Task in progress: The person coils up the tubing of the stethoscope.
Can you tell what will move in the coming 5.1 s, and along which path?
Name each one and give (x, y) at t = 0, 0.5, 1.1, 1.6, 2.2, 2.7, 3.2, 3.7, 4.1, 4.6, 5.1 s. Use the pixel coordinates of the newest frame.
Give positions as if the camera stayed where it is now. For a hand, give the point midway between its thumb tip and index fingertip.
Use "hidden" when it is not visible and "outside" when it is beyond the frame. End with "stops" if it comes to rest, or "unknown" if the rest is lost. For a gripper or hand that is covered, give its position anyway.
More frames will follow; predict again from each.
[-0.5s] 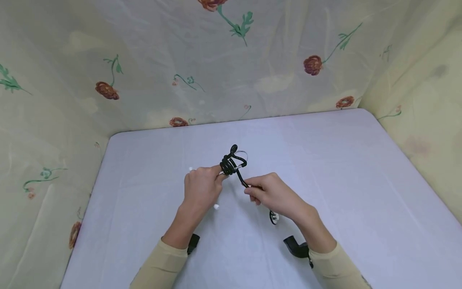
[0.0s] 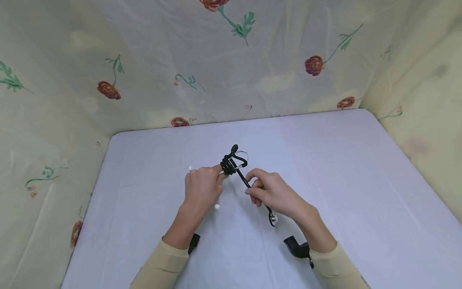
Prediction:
black stethoscope: (229, 165) (229, 167) (229, 170) (232, 170) (230, 169) (232, 170) (234, 171) (234, 172) (236, 172) stops
left hand: (233, 173) (234, 174) (234, 177) (236, 177) (235, 176) (237, 176) (237, 178) (238, 176) (239, 177) stops
right hand: (253, 184) (254, 191) (251, 196) (247, 197) (256, 185) (257, 182) (256, 181) (260, 182) (263, 181) stops

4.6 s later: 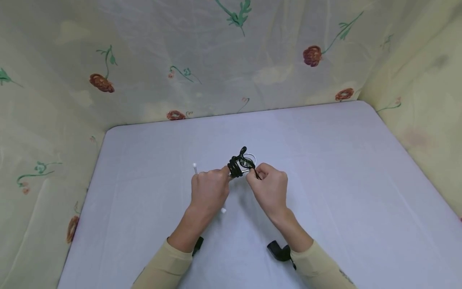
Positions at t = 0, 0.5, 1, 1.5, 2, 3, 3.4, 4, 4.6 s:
right hand: (261, 174) (260, 172) (257, 171) (253, 172) (250, 173) (249, 175) stops

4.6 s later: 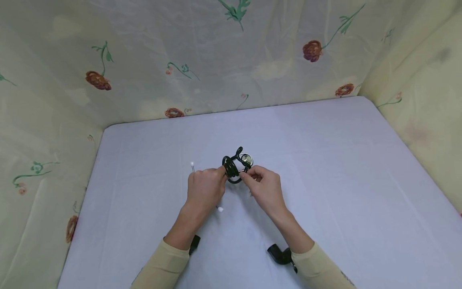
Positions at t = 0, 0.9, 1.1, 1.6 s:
right hand: (250, 175) (254, 173) (256, 170) (264, 167)

